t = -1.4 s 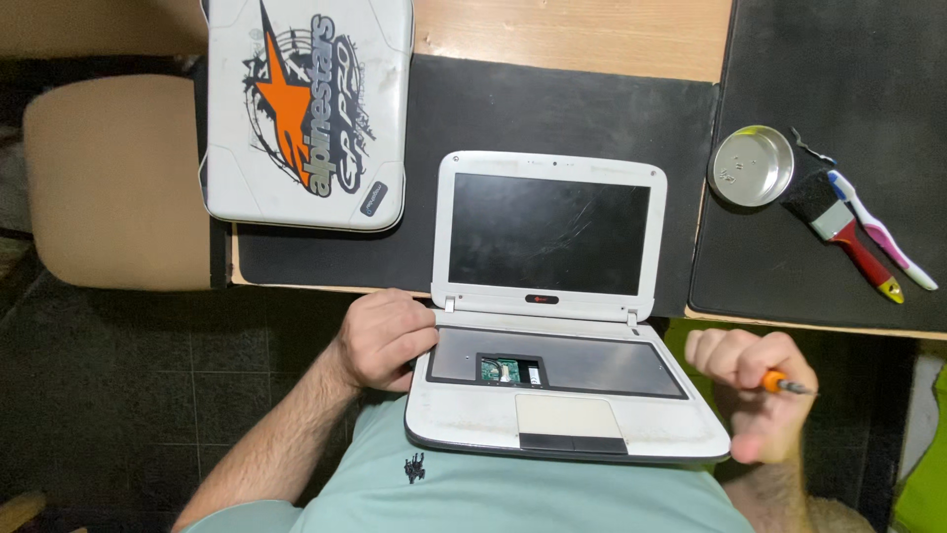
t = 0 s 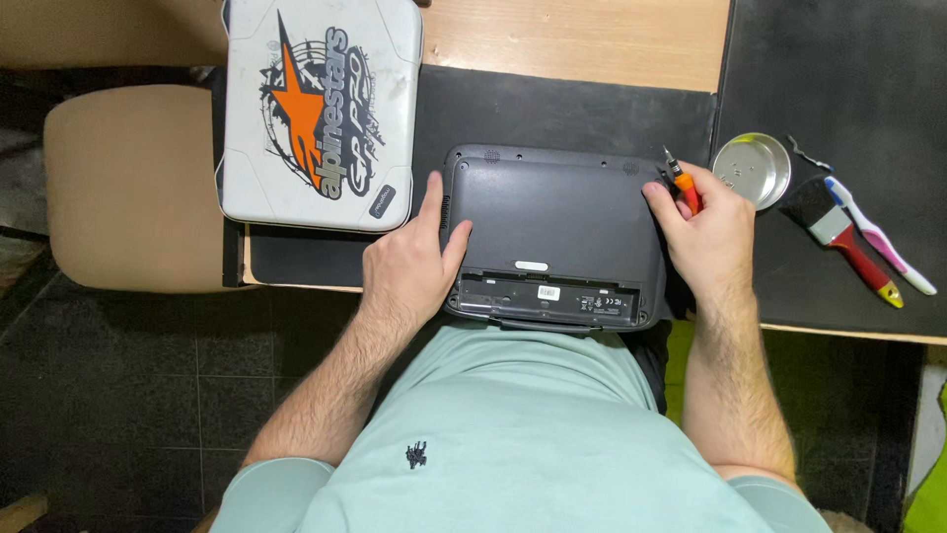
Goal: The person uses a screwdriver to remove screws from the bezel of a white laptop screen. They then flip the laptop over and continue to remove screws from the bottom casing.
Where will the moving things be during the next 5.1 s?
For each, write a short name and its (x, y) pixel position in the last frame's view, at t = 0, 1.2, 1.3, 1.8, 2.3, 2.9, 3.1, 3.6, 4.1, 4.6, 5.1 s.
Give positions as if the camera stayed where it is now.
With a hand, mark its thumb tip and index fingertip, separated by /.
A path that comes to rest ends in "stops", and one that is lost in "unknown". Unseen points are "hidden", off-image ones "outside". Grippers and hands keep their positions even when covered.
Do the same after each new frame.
small white and dark gray laptop: (553, 237) (551, 219) stops
red and orange screwdriver: (684, 184) (668, 249) (696, 244) (731, 239) (719, 294) (807, 249) (784, 248) (780, 255) (787, 252) (805, 257) (727, 296)
round metal tin of screws: (752, 170) (752, 170) (752, 170) (744, 186) (717, 241) (731, 229) stops
tiny silver screw: hidden hidden hidden hidden hidden hidden hidden hidden hidden (723, 245) (648, 296)
left hand: (467, 226)/(436, 175) (506, 313)/(494, 241) (518, 317)/(510, 241) (523, 317)/(511, 240) (523, 315)/(513, 240) (524, 325)/(508, 241) (523, 314)/(513, 243) (523, 314)/(514, 244) (527, 316)/(516, 241) (527, 316)/(508, 238) (524, 299)/(514, 226)
right hand: (650, 190)/(668, 165) (647, 266)/(660, 220) (678, 252)/(680, 222) (720, 233)/(715, 222) (688, 288)/(708, 260) (796, 235)/(794, 237) (773, 232)/(796, 228) (773, 234)/(791, 238) (774, 229)/(796, 232) (807, 244)/(829, 245) (749, 290)/(749, 281)

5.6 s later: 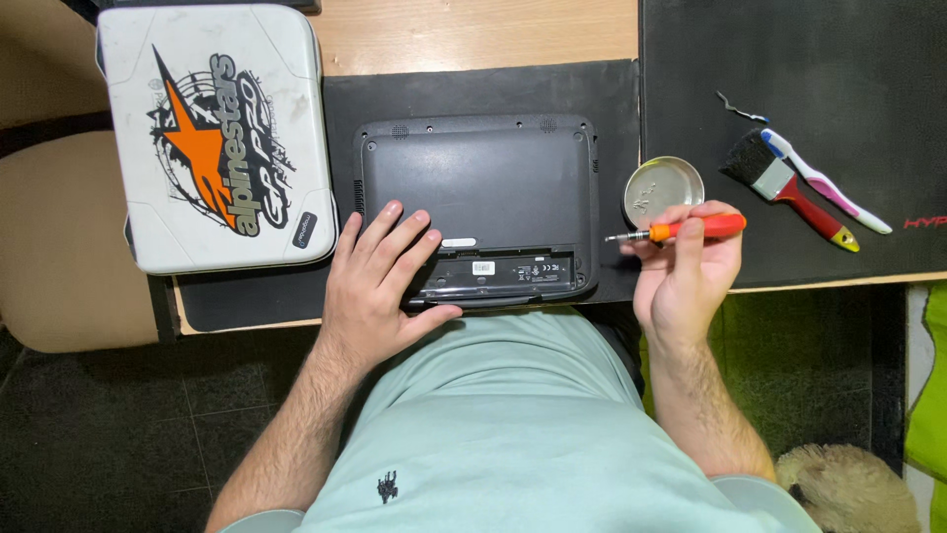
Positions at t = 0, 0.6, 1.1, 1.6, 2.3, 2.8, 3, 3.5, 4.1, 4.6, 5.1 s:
red and orange screwdriver: (682, 230) (617, 233) (609, 238) (595, 251) (642, 260) (606, 271) (603, 268) (599, 266) (605, 263) (593, 268) hidden
tiny silver screw: (608, 238) (537, 248) (533, 253) (531, 255) hidden hidden hidden hidden hidden hidden hidden
left hand: (466, 309)/(439, 235) (538, 261)/(529, 244) (528, 249)/(527, 250) (525, 250)/(521, 258) (526, 289)/(510, 292) (541, 295)/(546, 280) (539, 293)/(547, 278) (539, 294)/(550, 277) (541, 294)/(555, 273) (545, 303)/(556, 279) (543, 301)/(561, 272)
right hand: (705, 217)/(704, 212) (636, 221)/(635, 215) (616, 226)/(625, 221) (561, 250)/(589, 239) (617, 256)/(640, 249) (577, 265)/(596, 260) (577, 261)/(592, 259) (573, 260)/(588, 256) (591, 271)/(598, 246) (601, 271)/(589, 265) (616, 274)/(591, 272)

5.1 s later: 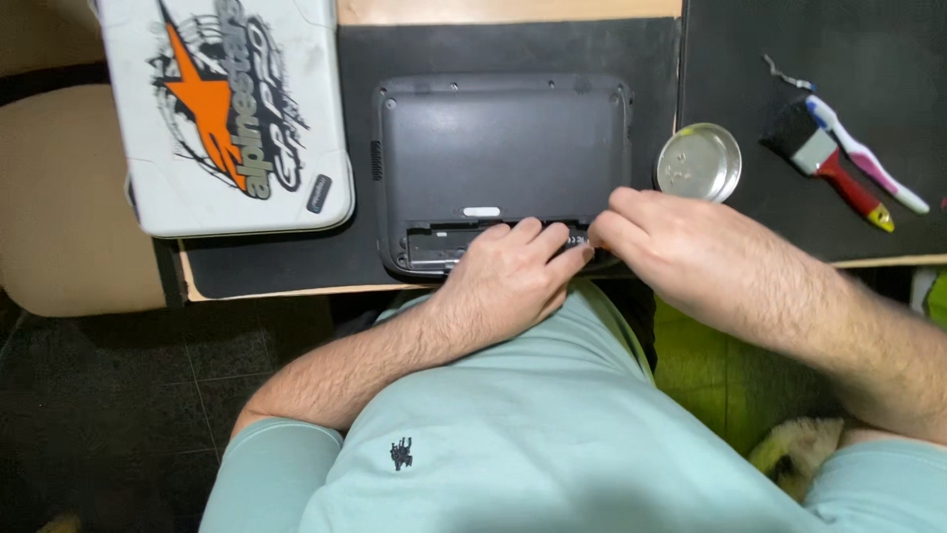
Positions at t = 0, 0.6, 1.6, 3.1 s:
right hand: (643, 250)/(618, 247) (649, 237)/(648, 254) (651, 261)/(636, 267) (642, 260)/(626, 260)

